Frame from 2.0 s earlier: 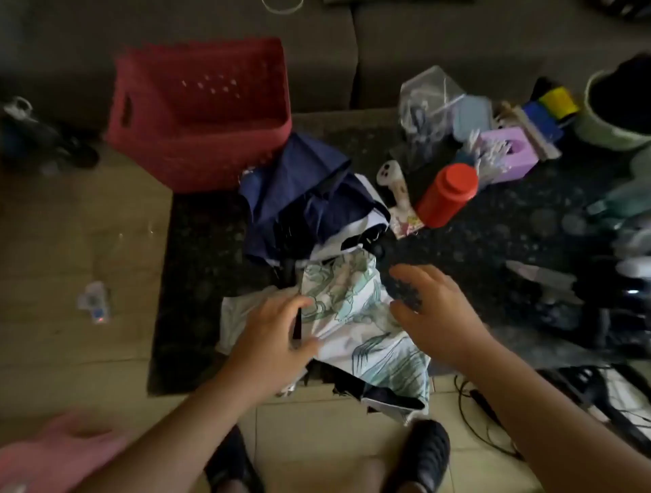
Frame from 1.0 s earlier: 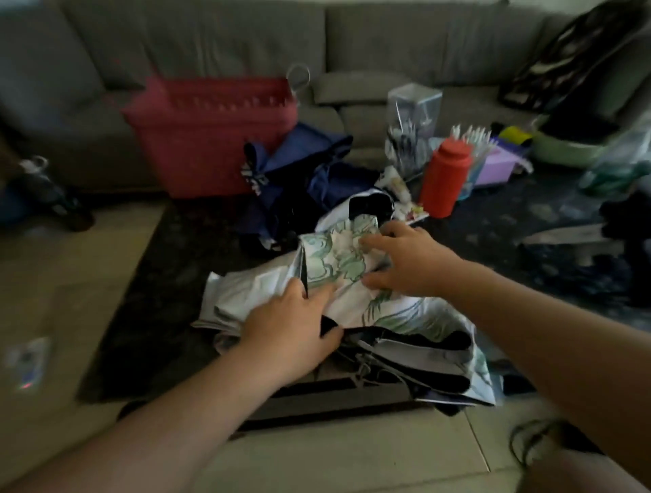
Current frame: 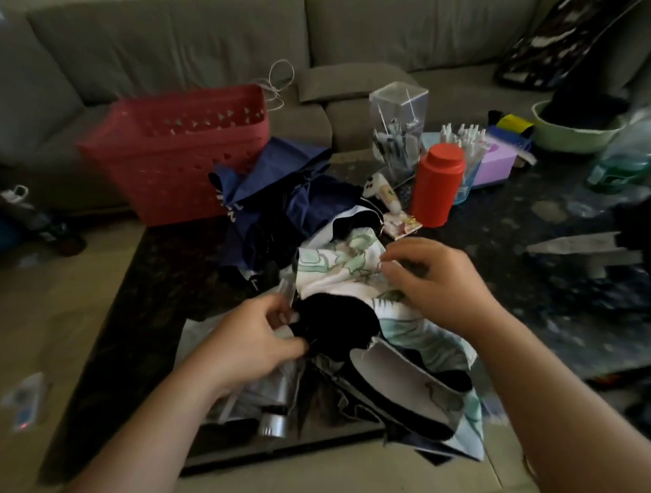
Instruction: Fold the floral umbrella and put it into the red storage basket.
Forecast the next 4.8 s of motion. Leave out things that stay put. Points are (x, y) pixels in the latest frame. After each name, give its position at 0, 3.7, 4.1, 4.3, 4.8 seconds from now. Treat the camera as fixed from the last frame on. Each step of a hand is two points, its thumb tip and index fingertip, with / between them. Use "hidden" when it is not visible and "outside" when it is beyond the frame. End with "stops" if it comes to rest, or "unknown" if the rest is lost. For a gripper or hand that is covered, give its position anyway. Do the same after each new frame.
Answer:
white and green floral umbrella: (371, 320) (160, 245) (235, 185) (263, 182) (313, 234)
right hand: (385, 266)/(378, 264) (352, 203)/(370, 211) (370, 180)/(363, 182) (344, 222)/(321, 240) (343, 251)/(344, 241)

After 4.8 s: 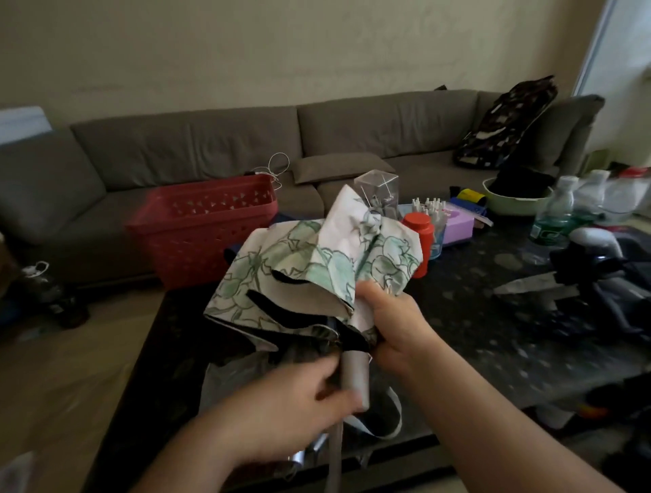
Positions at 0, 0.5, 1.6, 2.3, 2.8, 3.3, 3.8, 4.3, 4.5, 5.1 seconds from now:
white and green floral umbrella: (325, 274) (339, 253) (318, 336) (324, 330) (299, 313) (298, 356) (294, 357) (291, 358) (294, 356) (301, 346)
left hand: (367, 385)/(362, 357) (368, 306)/(363, 248) (291, 330)/(293, 335) (313, 400)/(299, 360) (242, 336)/(225, 311) (220, 337)/(222, 322) (228, 316)/(229, 300) (237, 325)/(233, 315) (240, 306)/(239, 306) (263, 342)/(246, 341)
right hand: (345, 289)/(345, 284) (351, 290)/(347, 273) (354, 325)/(356, 286) (367, 353)/(358, 288) (347, 302)/(339, 270) (352, 339)/(335, 309) (335, 302)/(329, 298) (317, 303)/(322, 300) (309, 322)/(316, 298) (322, 298)/(334, 300)

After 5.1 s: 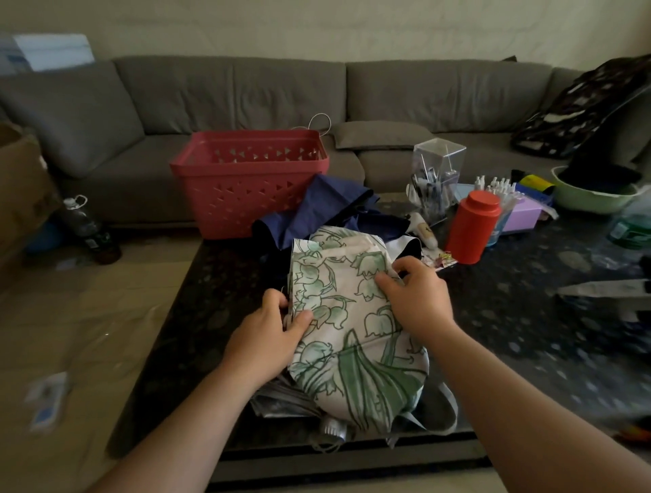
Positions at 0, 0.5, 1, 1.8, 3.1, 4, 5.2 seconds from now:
white and green floral umbrella: (348, 317) (348, 319) (358, 217) (345, 308) (343, 319) (343, 322) (348, 371)
left hand: (309, 306)/(289, 302) (328, 340)/(294, 315) (342, 251)/(298, 225) (323, 369)/(303, 333) (314, 336)/(296, 313) (300, 316)/(298, 306) (306, 295)/(316, 307)
right hand: (376, 270)/(387, 273) (382, 279)/(388, 297) (425, 196)/(428, 193) (393, 314)/(398, 321) (370, 352)/(395, 320) (371, 344)/(398, 346) (392, 317)/(389, 316)

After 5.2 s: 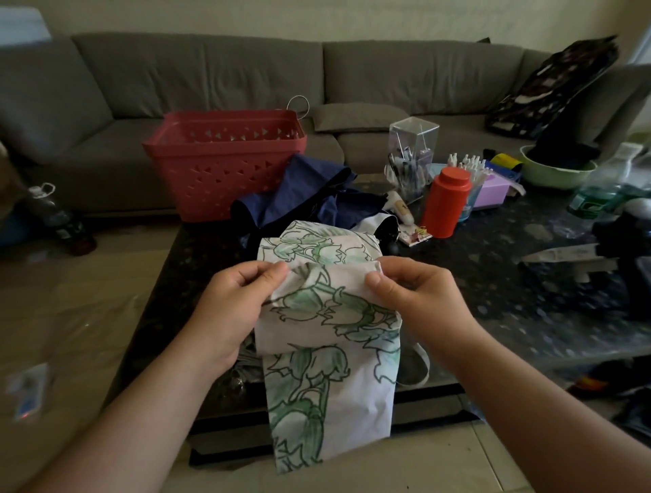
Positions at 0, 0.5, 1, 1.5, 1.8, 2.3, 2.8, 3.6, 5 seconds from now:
left hand: (286, 263)/(297, 274) (288, 317)/(258, 276) (268, 262)/(267, 252) (279, 271)/(279, 253) (280, 262)/(282, 256) (277, 270)/(281, 260) (268, 278)/(246, 276) (283, 317)/(277, 286) (265, 238)/(251, 218)
right hand: (367, 278)/(365, 279) (378, 311)/(401, 303) (363, 252)/(368, 251) (388, 293)/(382, 302) (361, 265)/(369, 262) (372, 281)/(372, 282) (385, 301)/(386, 303) (374, 290)/(381, 271) (382, 262)/(382, 266)

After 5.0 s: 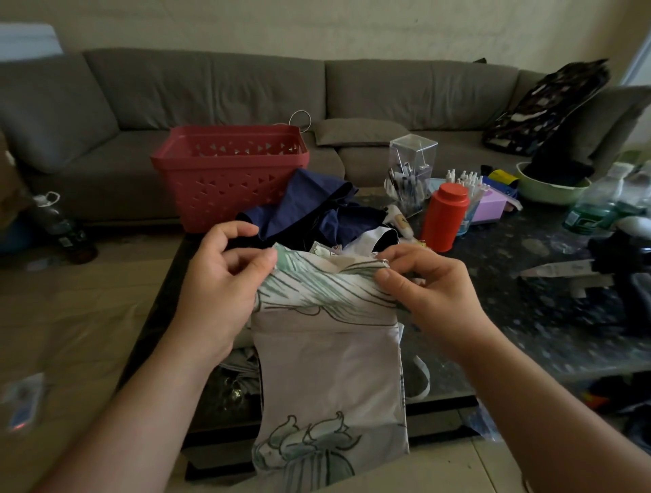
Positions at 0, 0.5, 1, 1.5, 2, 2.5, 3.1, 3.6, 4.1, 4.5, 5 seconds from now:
white and green floral umbrella: (328, 341) (327, 335) (329, 335) (330, 336) (330, 347) (330, 336) (329, 323) (329, 334) stops
left hand: (270, 251)/(257, 232) (279, 266)/(272, 232) (285, 265)/(286, 242) (298, 273)/(290, 243) (226, 352)/(284, 360) (280, 280)/(286, 273) (281, 271)/(289, 264) (303, 254)/(298, 242) (258, 226)/(267, 225) (274, 230)/(273, 218) (267, 231)/(268, 221)
right hand: (383, 277)/(383, 280) (388, 275)/(395, 274) (378, 262)/(375, 263) (372, 251)/(368, 264) (378, 387)/(375, 364) (386, 270)/(389, 282) (371, 269)/(372, 272) (374, 260)/(386, 279) (381, 265)/(373, 264) (373, 248)/(370, 254) (387, 254)/(380, 236)

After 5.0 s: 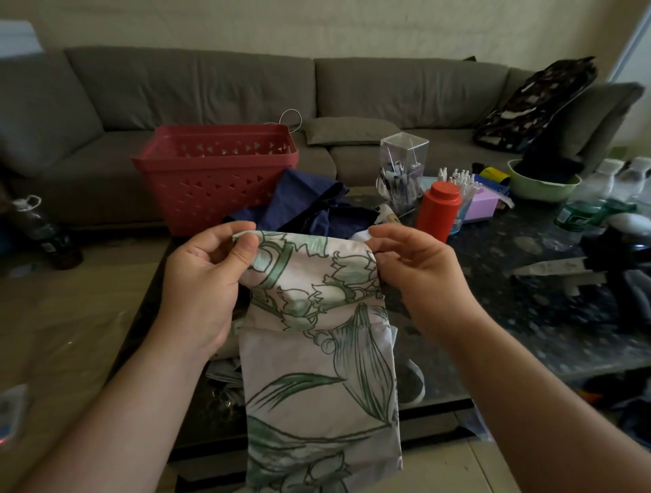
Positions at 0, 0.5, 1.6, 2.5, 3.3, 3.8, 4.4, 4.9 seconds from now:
white and green floral umbrella: (317, 337) (320, 338) (319, 338) (322, 354) (321, 346) stops
left hand: (252, 235)/(252, 224) (252, 238)/(253, 228) (251, 241)/(262, 246) (250, 364)/(271, 369) (284, 291)/(291, 279) (285, 262)/(287, 245) (276, 255)/(280, 254) (268, 255)/(273, 259)
right hand: (378, 257)/(370, 239) (369, 250)/(363, 244) (375, 249)/(368, 247) (372, 385)/(360, 375) (359, 285)/(360, 282) (362, 267)/(377, 271) (367, 262)/(367, 273) (365, 266)/(364, 255)

